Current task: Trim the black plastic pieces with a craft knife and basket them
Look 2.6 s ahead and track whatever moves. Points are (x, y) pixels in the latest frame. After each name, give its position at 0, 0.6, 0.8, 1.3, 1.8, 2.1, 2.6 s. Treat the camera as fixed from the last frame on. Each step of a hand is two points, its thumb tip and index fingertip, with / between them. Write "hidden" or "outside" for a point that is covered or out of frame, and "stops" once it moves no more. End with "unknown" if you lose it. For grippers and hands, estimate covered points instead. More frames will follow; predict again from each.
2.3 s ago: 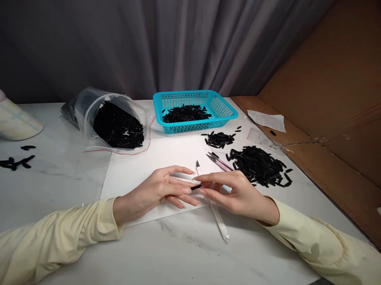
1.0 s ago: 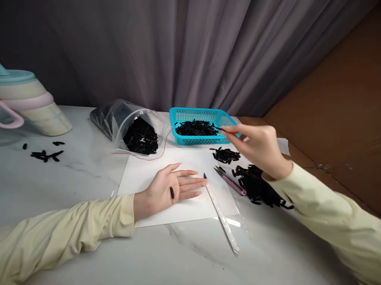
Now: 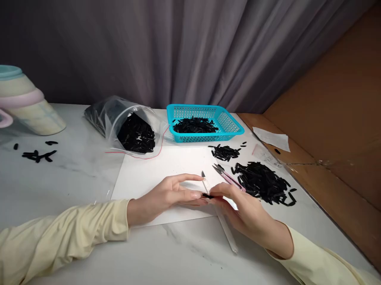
left hand: (201, 195)/(207, 180) (203, 195)/(201, 178) (203, 196)/(202, 180) (203, 196)/(202, 180) (203, 196)/(204, 179) (202, 195)/(204, 178) (202, 194)/(199, 170)
right hand: (217, 198)/(211, 198) (210, 203)/(215, 208) (211, 201)/(212, 208) (211, 203)/(212, 211) (211, 204)/(211, 209) (212, 203)/(212, 209) (210, 204)/(208, 203)

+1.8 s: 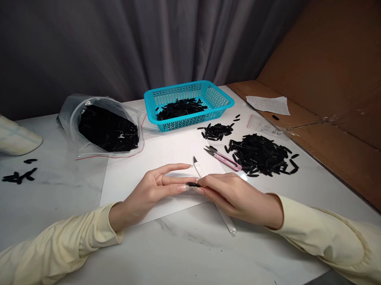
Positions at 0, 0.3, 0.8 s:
left hand: (189, 185)/(191, 166) (188, 184)/(191, 164) (188, 183)/(185, 157)

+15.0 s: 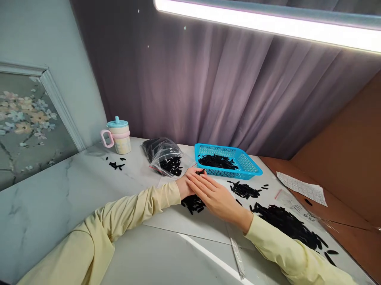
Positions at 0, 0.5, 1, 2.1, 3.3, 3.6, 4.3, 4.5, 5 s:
handful of black plastic pieces: (199, 173) (189, 187) hidden (193, 198) (190, 214) stops
right hand: (199, 194)/(186, 182) (195, 191)/(186, 183) (195, 188)/(189, 185) (212, 217)/(205, 214) (217, 214)/(212, 214) (215, 216)/(212, 214) (215, 218)/(214, 219) stops

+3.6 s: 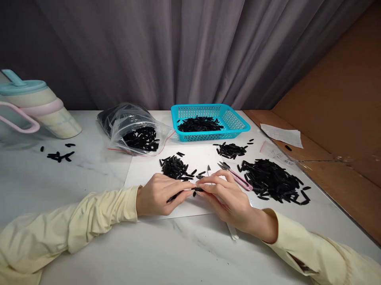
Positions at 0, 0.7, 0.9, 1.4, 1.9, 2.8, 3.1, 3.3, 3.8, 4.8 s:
handful of black plastic pieces: (174, 197) (174, 200) (175, 197) (173, 200) (171, 204) (171, 204) (173, 199) (172, 201) (176, 190) (174, 185)
small black plastic piece: (198, 189) (198, 191) (198, 189) (196, 191) (197, 193) (197, 192) (197, 191) (198, 191) (212, 116) hidden
left hand: (189, 192)/(200, 188) (188, 195)/(199, 189) (189, 193)/(197, 187) (188, 194)/(198, 189) (187, 195)/(196, 192) (187, 194)/(199, 191) (187, 192)/(198, 187) (187, 192)/(199, 188) (188, 188)/(195, 177) (186, 184)/(193, 164)
right hand: (204, 192)/(200, 192) (204, 195)/(203, 198) (204, 195)/(204, 198) (202, 194)/(203, 196) (204, 195)/(203, 198) (202, 194)/(205, 196) (203, 193)/(203, 190) (202, 194)/(202, 189) (213, 123)/(212, 120) (188, 182)/(184, 181)

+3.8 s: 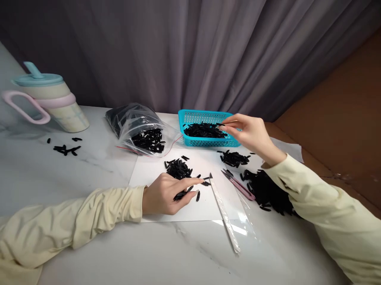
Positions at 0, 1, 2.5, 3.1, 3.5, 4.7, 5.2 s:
small black plastic piece: hidden (196, 182) (204, 193) (205, 195) (206, 197) (204, 194) (204, 194)
left hand: (194, 193)/(202, 182) (193, 188)/(201, 169) (197, 194)/(201, 190) (198, 196)/(203, 194) (198, 198)/(206, 196) (196, 196)/(206, 193) (196, 195)/(206, 190)
right hand: (221, 131)/(220, 128) (197, 186)/(192, 185) (208, 198)/(204, 202) (212, 194)/(206, 205) (212, 195)/(207, 205) (212, 194)/(201, 202) (210, 197)/(201, 197)

